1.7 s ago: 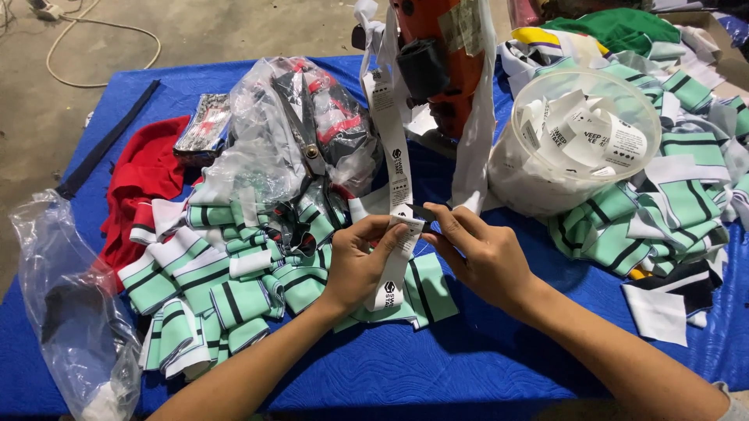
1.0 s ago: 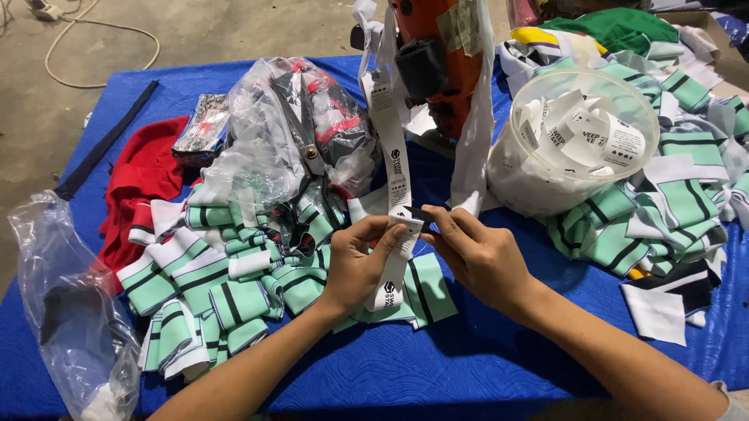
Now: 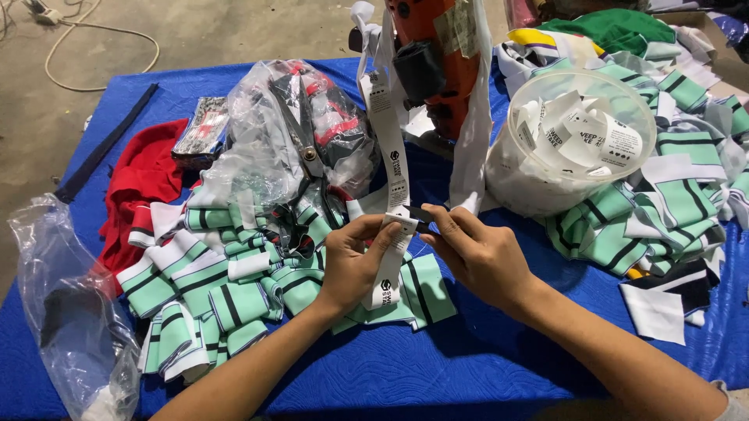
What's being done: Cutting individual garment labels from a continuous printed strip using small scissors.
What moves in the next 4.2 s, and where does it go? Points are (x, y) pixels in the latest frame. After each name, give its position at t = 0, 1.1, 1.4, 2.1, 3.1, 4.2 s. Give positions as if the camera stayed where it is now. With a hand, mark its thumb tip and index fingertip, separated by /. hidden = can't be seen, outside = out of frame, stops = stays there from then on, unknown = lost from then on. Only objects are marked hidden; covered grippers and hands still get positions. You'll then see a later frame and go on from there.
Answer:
small red-handled thread snips: (424, 216) (419, 222) (417, 223) (415, 225) (450, 233) (448, 234)
white printed garment label: (391, 260) (394, 263) (393, 264) (394, 268) (398, 272) (407, 274)
left hand: (399, 227)/(402, 218) (405, 231)/(408, 222) (406, 233)/(410, 224) (406, 236)/(410, 229) (415, 240)/(417, 237) (406, 233)/(408, 228)
right hand: (430, 232)/(422, 205) (429, 233)/(419, 212) (428, 235)/(419, 214) (428, 237)/(415, 214) (421, 247)/(421, 227) (421, 235)/(419, 236)

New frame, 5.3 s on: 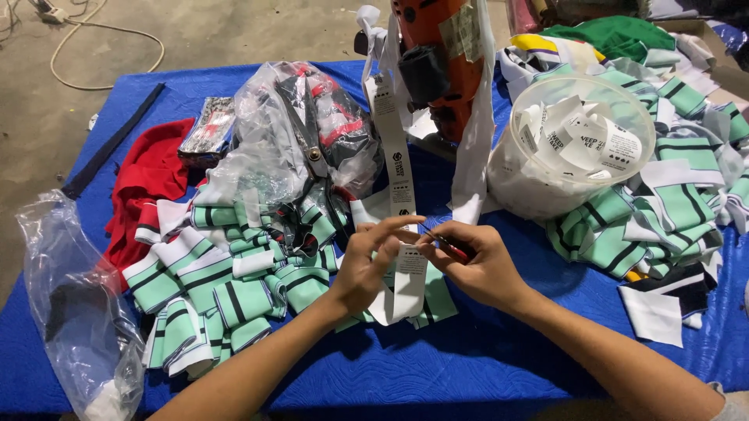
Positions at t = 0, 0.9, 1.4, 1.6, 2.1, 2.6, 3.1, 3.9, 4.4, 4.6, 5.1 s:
small red-handled thread snips: (447, 244) (460, 227) (461, 224) (458, 224) (449, 228) (459, 226) (459, 224) (431, 218) stops
white printed garment label: (408, 276) (404, 263) (417, 264) (416, 263) (406, 268) (406, 243) (407, 244) (395, 234) stops
left hand: (399, 242)/(428, 220) (407, 231)/(414, 216) (425, 239)/(429, 223) (416, 271)/(434, 215) (414, 237)/(420, 233) (419, 240)/(415, 238) (418, 239)/(418, 239) (398, 216)/(399, 209) (394, 217)/(393, 204) (396, 220)/(394, 205) (402, 225)/(401, 212)
right hand: (421, 248)/(421, 249) (429, 238)/(431, 241) (422, 241)/(432, 250) (424, 244)/(430, 249) (426, 257)/(425, 252) (428, 245)/(428, 239) (429, 243)/(428, 238) (433, 231)/(429, 198) stops

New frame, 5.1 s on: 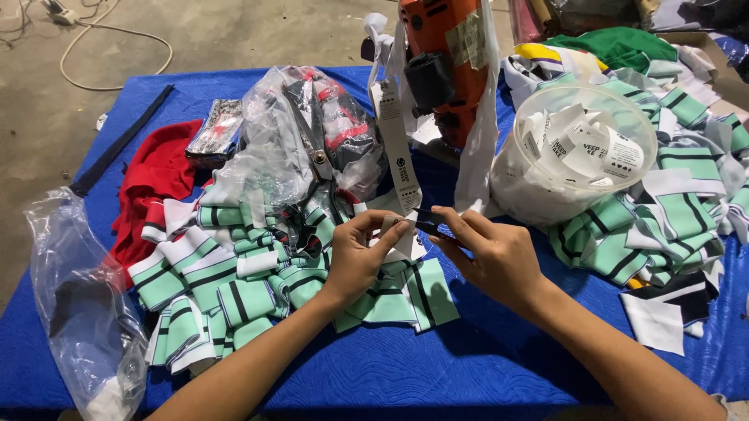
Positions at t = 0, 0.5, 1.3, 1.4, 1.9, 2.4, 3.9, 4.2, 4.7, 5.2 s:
small red-handled thread snips: (431, 222) (430, 222) (429, 225) (429, 225) (433, 216) (448, 234) (458, 225) (455, 226) (465, 220) (457, 240)
white printed garment label: (401, 239) (401, 239) (402, 240) (401, 240) (402, 241) (411, 252) (398, 239) (391, 246) (405, 259) (408, 255)
left hand: (406, 227)/(405, 215) (407, 226)/(406, 217) (408, 229)/(407, 219) (409, 229)/(407, 220) (407, 227)/(406, 221) (426, 244)/(428, 243) (387, 236)/(414, 203) (380, 217)/(397, 185) (422, 242)/(431, 249) (429, 257)/(428, 249)
right hand: (440, 233)/(432, 205) (439, 233)/(431, 208) (439, 233)/(430, 212) (441, 234)/(429, 212) (440, 230)/(439, 206) (424, 251)/(422, 242) (444, 230)/(435, 237) (444, 230)/(432, 240) (457, 223)/(439, 234) (435, 248)/(431, 244)

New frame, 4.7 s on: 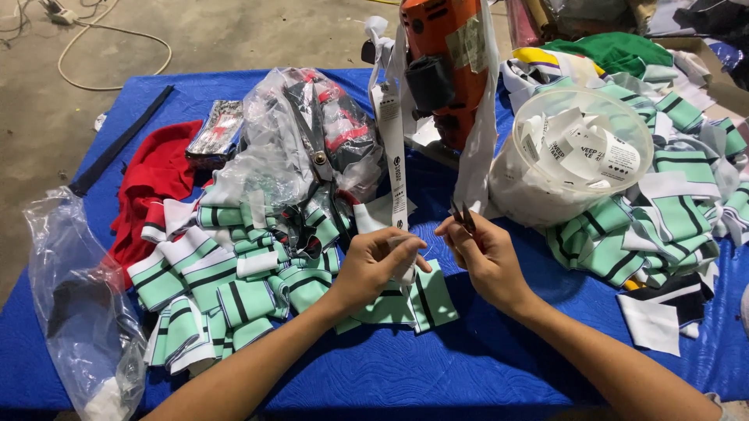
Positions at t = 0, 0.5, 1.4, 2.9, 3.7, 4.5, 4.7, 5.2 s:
small red-handled thread snips: (463, 221) (455, 241) (431, 230) (424, 236) (423, 236) (435, 233) (456, 247) hidden
left hand: (421, 243)/(429, 250) (428, 258)/(427, 250) (412, 232)/(417, 223) (410, 236)/(413, 228) (408, 237)/(412, 230) (406, 230)/(408, 224) stops
right hand: (455, 225)/(438, 235) (434, 249)/(430, 245) (435, 235)/(422, 228) (433, 243)/(420, 232) (434, 243)/(419, 234) (430, 236)/(431, 221) (428, 250)/(426, 247) (428, 252)/(415, 249)

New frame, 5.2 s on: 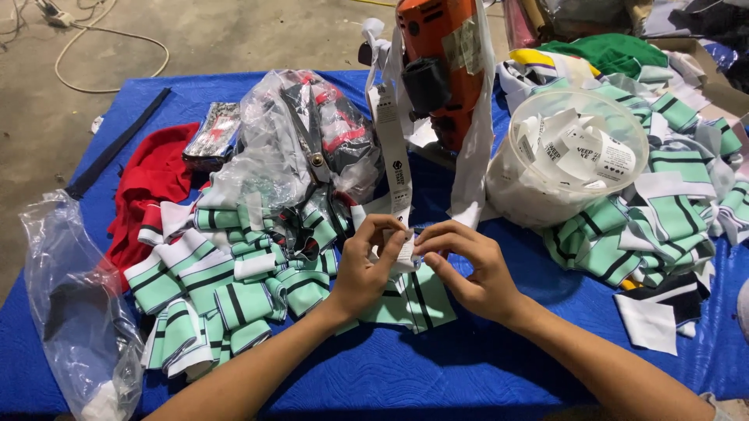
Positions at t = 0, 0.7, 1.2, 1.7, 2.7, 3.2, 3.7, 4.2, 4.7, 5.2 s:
white printed garment label: (401, 250) (399, 235) (426, 229) (422, 243) (410, 231) (417, 236) (411, 235) (411, 228) (413, 233) (432, 234)
left hand: (405, 234)/(407, 229) (393, 234)/(392, 204) (420, 256)/(404, 209) (415, 250)/(408, 224) (407, 236)/(408, 241) (425, 259)/(419, 252) (411, 238)/(414, 251) (417, 243)/(418, 254) (417, 252)/(422, 249) (414, 244)/(418, 236)
right hand: (426, 255)/(413, 251) (437, 264)/(412, 243) (450, 237)/(437, 203) (421, 257)/(419, 248) (419, 261)/(429, 259) (425, 252)/(435, 259) (422, 254)/(424, 256) (426, 241)/(425, 243) (435, 250)/(430, 235) (434, 245)/(432, 233)

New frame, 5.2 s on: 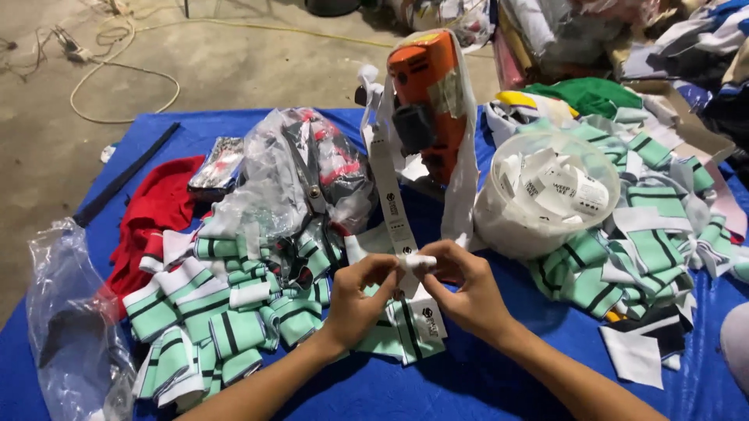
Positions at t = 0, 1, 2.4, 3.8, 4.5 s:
long white printed label strip: (392, 205) (391, 216) (388, 207) (385, 172) (385, 172)
white printed garment label: (418, 263) (569, 194) (540, 194) stops
white printed garment label: hidden hidden (420, 303) (373, 250) (393, 261)
left hand: (400, 273)/(404, 265) (419, 304)/(416, 300) (397, 292)/(413, 277) (368, 241)/(347, 201) (394, 255)/(391, 232)
right hand: (420, 274)/(418, 263) (505, 200)/(534, 234) (446, 280)/(449, 265) (421, 283)/(415, 283) (424, 288)/(421, 299)

